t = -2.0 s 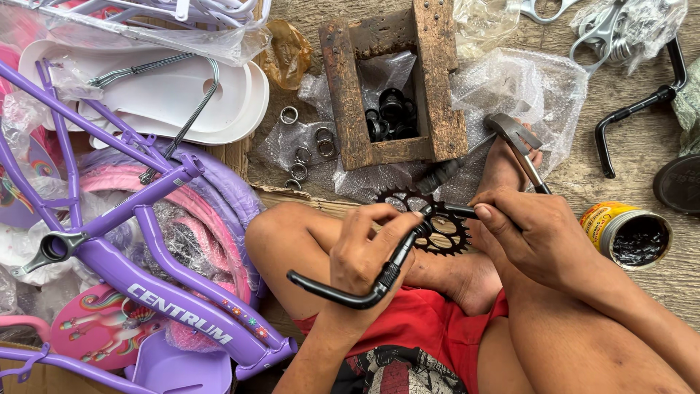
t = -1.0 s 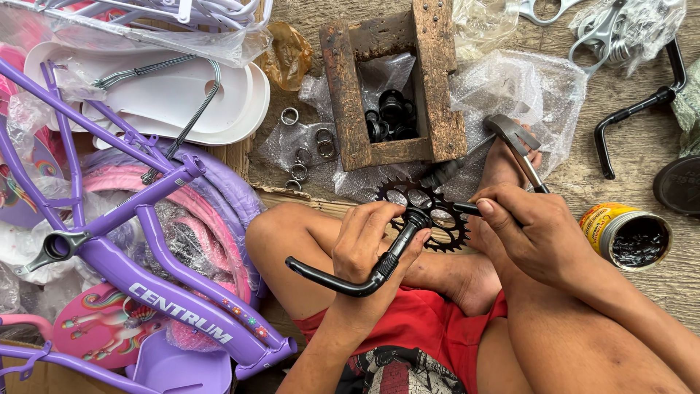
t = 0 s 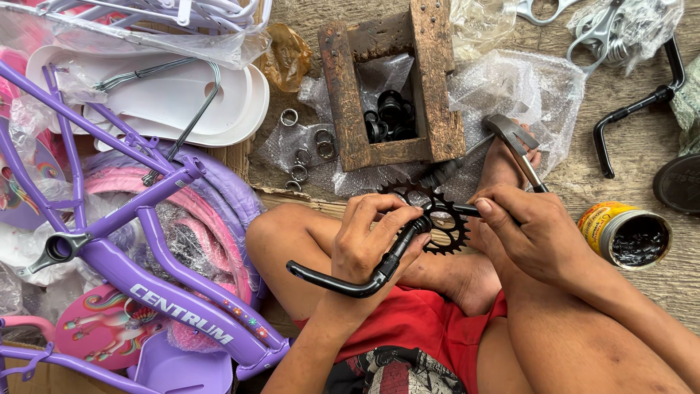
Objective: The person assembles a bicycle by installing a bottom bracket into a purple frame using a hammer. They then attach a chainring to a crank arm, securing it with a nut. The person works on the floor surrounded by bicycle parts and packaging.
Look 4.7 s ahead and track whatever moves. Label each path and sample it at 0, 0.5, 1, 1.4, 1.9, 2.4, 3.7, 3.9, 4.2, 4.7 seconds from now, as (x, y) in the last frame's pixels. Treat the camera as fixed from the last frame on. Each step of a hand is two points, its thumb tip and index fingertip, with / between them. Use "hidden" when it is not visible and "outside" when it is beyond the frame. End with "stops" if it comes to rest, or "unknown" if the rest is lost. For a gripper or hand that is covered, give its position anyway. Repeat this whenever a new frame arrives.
black crank with chainring: (412, 230) (415, 233) (415, 232) (434, 270) (433, 224) (390, 175) (389, 112) stops
left hand: (424, 237)/(417, 209) (425, 240)/(422, 216) (417, 247)/(420, 225) (401, 298)/(387, 249) (452, 229)/(440, 199) (341, 144)/(359, 166) (365, 166)/(358, 159) (398, 196)/(393, 190) (416, 205)/(412, 196) (454, 197)/(433, 176)
right hand: (479, 206)/(482, 212) (484, 206)/(491, 212) (477, 209)/(476, 210) (485, 192)/(472, 213) (446, 216)/(442, 204) (442, 174)/(436, 162) (580, 153)/(609, 130) (579, 155)/(610, 135) (570, 152)/(589, 136) (529, 176)/(538, 172)

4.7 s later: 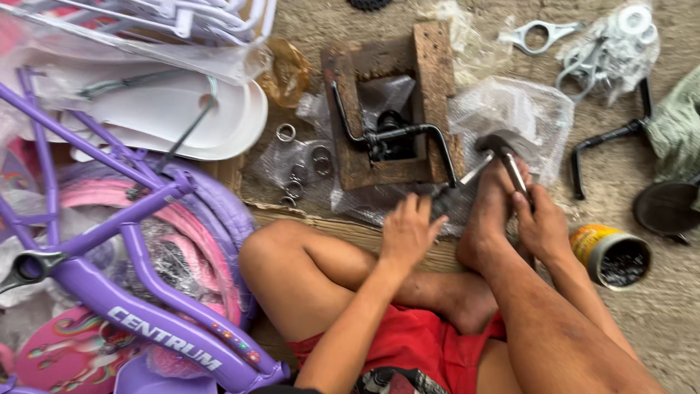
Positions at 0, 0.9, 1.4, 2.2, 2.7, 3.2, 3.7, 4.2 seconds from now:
claw hammer with black grip: (523, 194) (540, 195) (537, 195) (534, 194) (534, 195) (561, 209) hidden outside
screwdriver with black wrapped handle: (451, 190) (404, 81) (407, 87) (403, 74) (408, 87) (414, 137) (399, 139) (385, 117)
left hand: (447, 216)/(427, 195) (395, 86)/(368, 60) (425, 92)/(371, 64) (410, 90)/(376, 56) (419, 106)/(381, 73) (425, 140)/(416, 108) (436, 131)/(426, 98) (439, 95)/(420, 65)
right hand: (517, 196)/(525, 192) (517, 188)/(515, 195) (517, 187)/(516, 194) (519, 186)/(516, 194) (519, 187)/(516, 196) (545, 208)/(542, 195) (595, 223)/(631, 121) outside

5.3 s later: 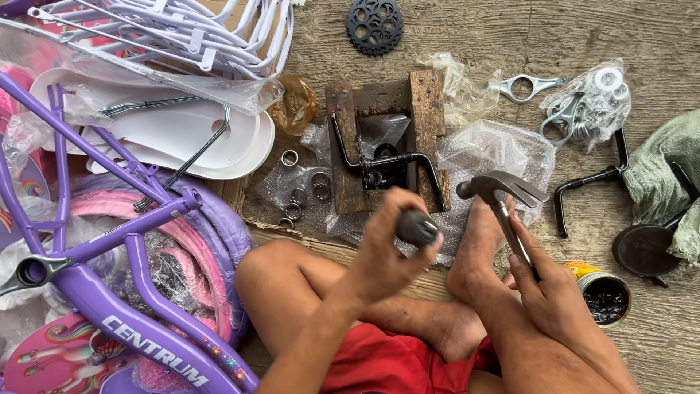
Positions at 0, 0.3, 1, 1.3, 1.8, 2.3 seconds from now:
black crank with chainring: (382, 164) (382, 164) (378, 163) (379, 163) (395, 210) (394, 229)
claw hammer with black grip: (517, 243) (522, 237) (490, 225) (491, 233) stops
screwdriver with black wrapped handle: (412, 229) (456, 289) (433, 243) stops
left hand: (438, 239)/(419, 213) (463, 301)/(460, 267) (340, 111)/(324, 111) (346, 119)/(324, 111) (380, 175)/(375, 182) (378, 192)/(373, 204)
right hand: (513, 263)/(516, 220) (516, 254)/(520, 215) (490, 253)/(489, 222) (468, 221)/(468, 185) (393, 223)/(392, 198) (390, 248)/(399, 227)

